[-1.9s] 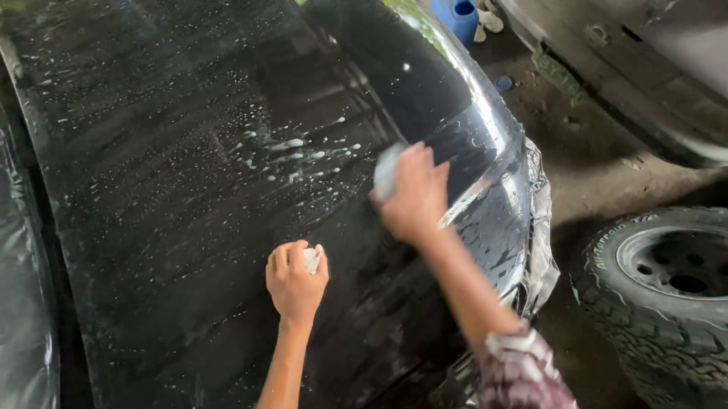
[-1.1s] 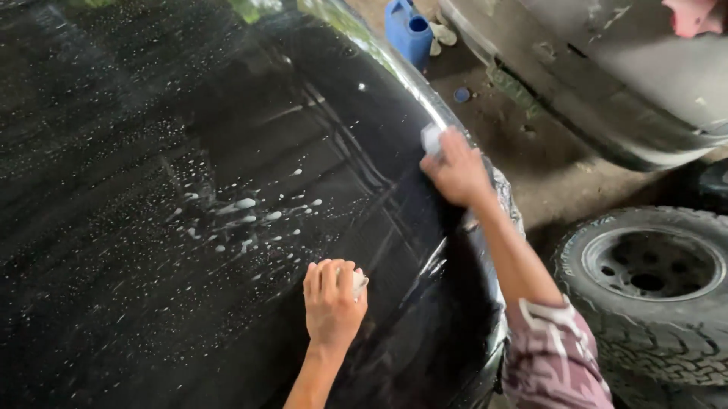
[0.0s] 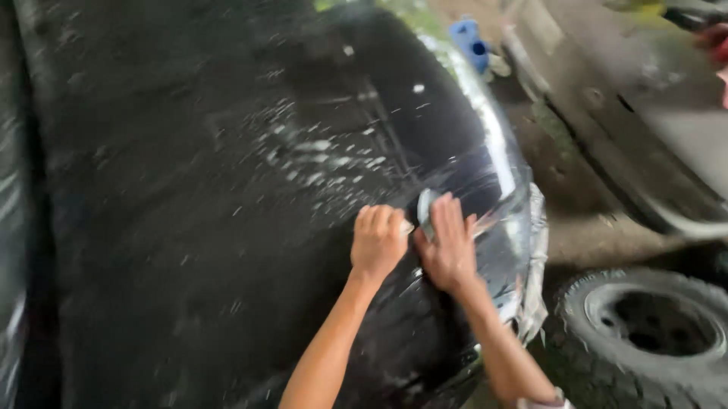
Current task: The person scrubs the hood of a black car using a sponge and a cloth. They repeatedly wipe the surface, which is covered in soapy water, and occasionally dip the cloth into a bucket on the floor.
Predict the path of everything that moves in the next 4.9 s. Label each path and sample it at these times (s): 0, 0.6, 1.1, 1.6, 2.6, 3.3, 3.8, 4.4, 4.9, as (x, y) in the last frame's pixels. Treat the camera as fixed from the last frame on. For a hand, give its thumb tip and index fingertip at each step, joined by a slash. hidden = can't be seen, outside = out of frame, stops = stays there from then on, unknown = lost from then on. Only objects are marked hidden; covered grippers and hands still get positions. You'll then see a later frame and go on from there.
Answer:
crumpled white cloth: (404, 227) (294, 361) outside outside (302, 203) (210, 223) (190, 215) (188, 215) (180, 224)
flat grey sanding sponge: (428, 212) (370, 271) (274, 361) (433, 229) (277, 289) (411, 172) (422, 183) (420, 177) (430, 162)
left hand: (404, 228)/(401, 220) (298, 354)/(289, 353) outside outside (307, 199)/(298, 203) (224, 223)/(210, 217) (202, 216)/(182, 199) (200, 218)/(179, 202) (193, 225)/(171, 208)
right hand: (428, 232)/(452, 201) (398, 291)/(390, 257) (294, 387)/(278, 347) (422, 246)/(443, 220) (279, 310)/(274, 276) (386, 184)/(412, 156) (395, 196)/(421, 175) (399, 197)/(404, 198) (390, 179)/(403, 166)

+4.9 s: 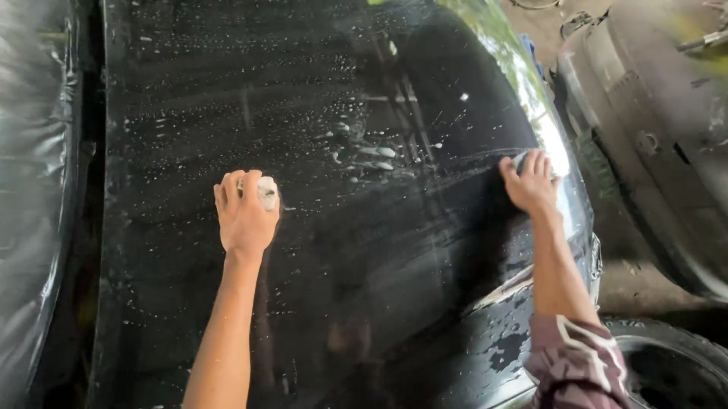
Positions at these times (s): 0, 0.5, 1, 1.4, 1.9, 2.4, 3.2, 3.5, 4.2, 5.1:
flat grey sanding sponge: (521, 162) (500, 158) (423, 174) (391, 167) (386, 187) (422, 196) (470, 208) (446, 207) (404, 192) (465, 163)
right hand: (475, 174)/(490, 164) (475, 170)/(496, 151) (408, 180)/(427, 150) (383, 165)/(412, 134) (379, 191)/(397, 172) (448, 169)/(455, 156) (474, 207)/(499, 193) (454, 201)/(455, 192) (397, 209)/(400, 196) (438, 169)/(465, 158)

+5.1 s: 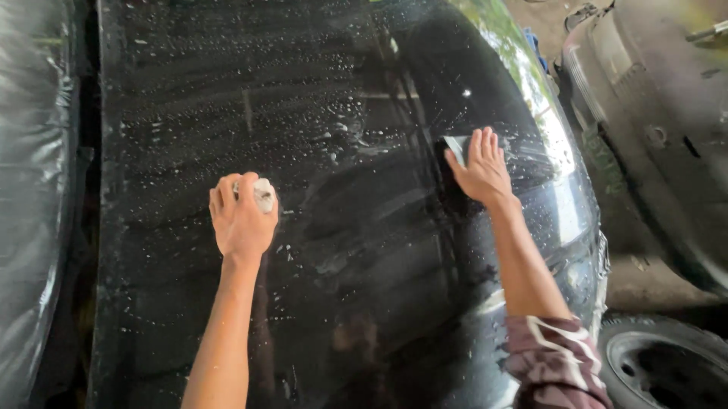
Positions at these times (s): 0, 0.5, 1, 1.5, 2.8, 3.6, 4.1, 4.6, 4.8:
flat grey sanding sponge: (458, 149) (479, 137) (451, 179) (413, 210) (514, 157) (345, 237) (340, 233) (384, 213) (384, 219)
right hand: (432, 156)/(458, 144) (464, 152)/(493, 134) (438, 193)/(474, 167) (407, 224)/(448, 186) (487, 168)/(511, 161) (345, 240)/(380, 190) (347, 248)/(377, 199) (377, 231)/(419, 188) (381, 236)/(406, 196)

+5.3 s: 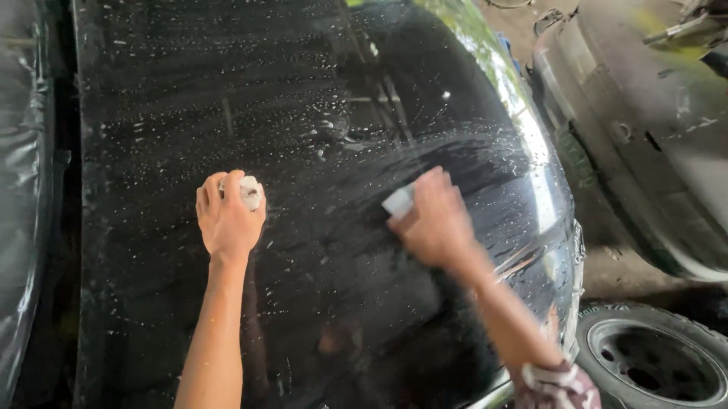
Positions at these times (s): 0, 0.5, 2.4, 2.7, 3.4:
flat grey sanding sponge: (400, 202) (312, 181) (413, 93) (363, 92) (354, 94)
right hand: (403, 209)/(431, 180) (319, 187)/(344, 150) (398, 103)/(423, 97) (354, 105)/(391, 87) (347, 107)/(377, 101)

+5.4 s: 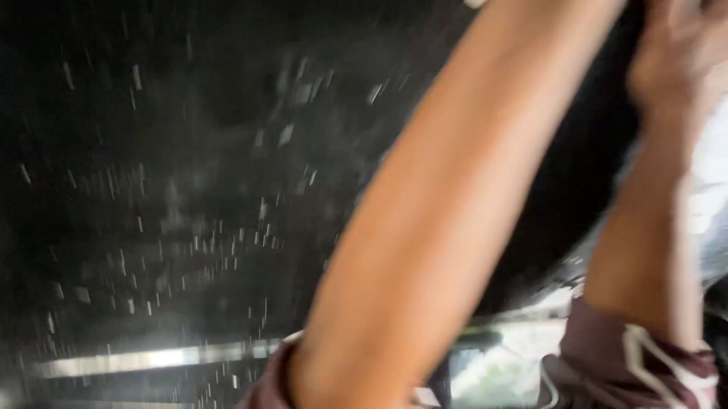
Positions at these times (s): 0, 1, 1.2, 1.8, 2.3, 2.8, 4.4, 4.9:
crumpled white cloth: (473, 3) (545, 19) (394, 55) (339, 56) (339, 49) (343, 60) (351, 128) (351, 119)
flat grey sanding sponge: hidden hidden (644, 35) outside outside hidden (693, 156) (674, 57)
left hand: (475, 81)/(461, 53) (537, 28)/(521, 28) (411, 62)/(400, 55) (354, 59)/(338, 21) (355, 59)/(339, 18) (357, 66)/(343, 24) (350, 146)/(344, 109) (354, 129)/(350, 93)
right hand: (605, 13)/outside (430, 90)/(448, 51) (600, 44)/(665, 25) (525, 3)/(545, 16) outside outside (637, 151)/(636, 153) (632, 68)/(645, 65)

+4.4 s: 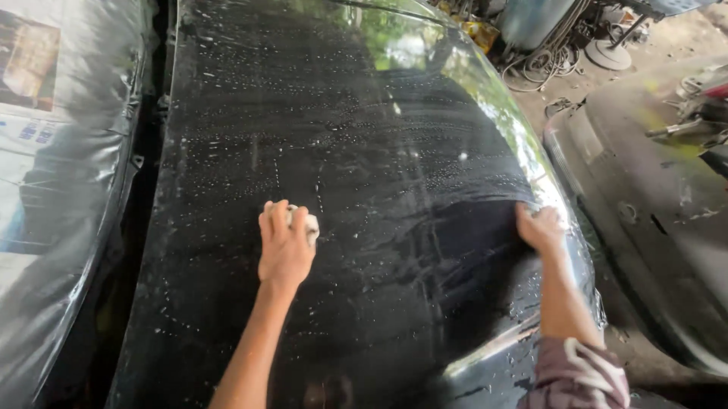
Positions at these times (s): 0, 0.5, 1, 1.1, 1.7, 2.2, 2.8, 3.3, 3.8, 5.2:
crumpled white cloth: (306, 225) (305, 219) (314, 215) (316, 206) (310, 229) (349, 251) (328, 249) (238, 231) (334, 246) outside
flat grey sanding sponge: (535, 212) (496, 159) (445, 100) (469, 92) (431, 154) (443, 188) (375, 270) (424, 327) (457, 333) outside
left hand: (307, 237)/(299, 213) (308, 225)/(302, 203) (317, 222)/(312, 193) (320, 219)/(315, 189) (311, 236)/(308, 208) (346, 256)/(346, 233) (327, 254)/(328, 233) (231, 250)/(228, 236) (328, 255)/(328, 238) outside
right hand: (503, 215)/(505, 216) (477, 167)/(484, 165) (433, 107)/(451, 98) (450, 89)/(469, 89) (424, 163)/(445, 154) (442, 198)/(453, 196) (382, 281)/(400, 259) (442, 332)/(428, 309) (453, 337)/(457, 318) outside

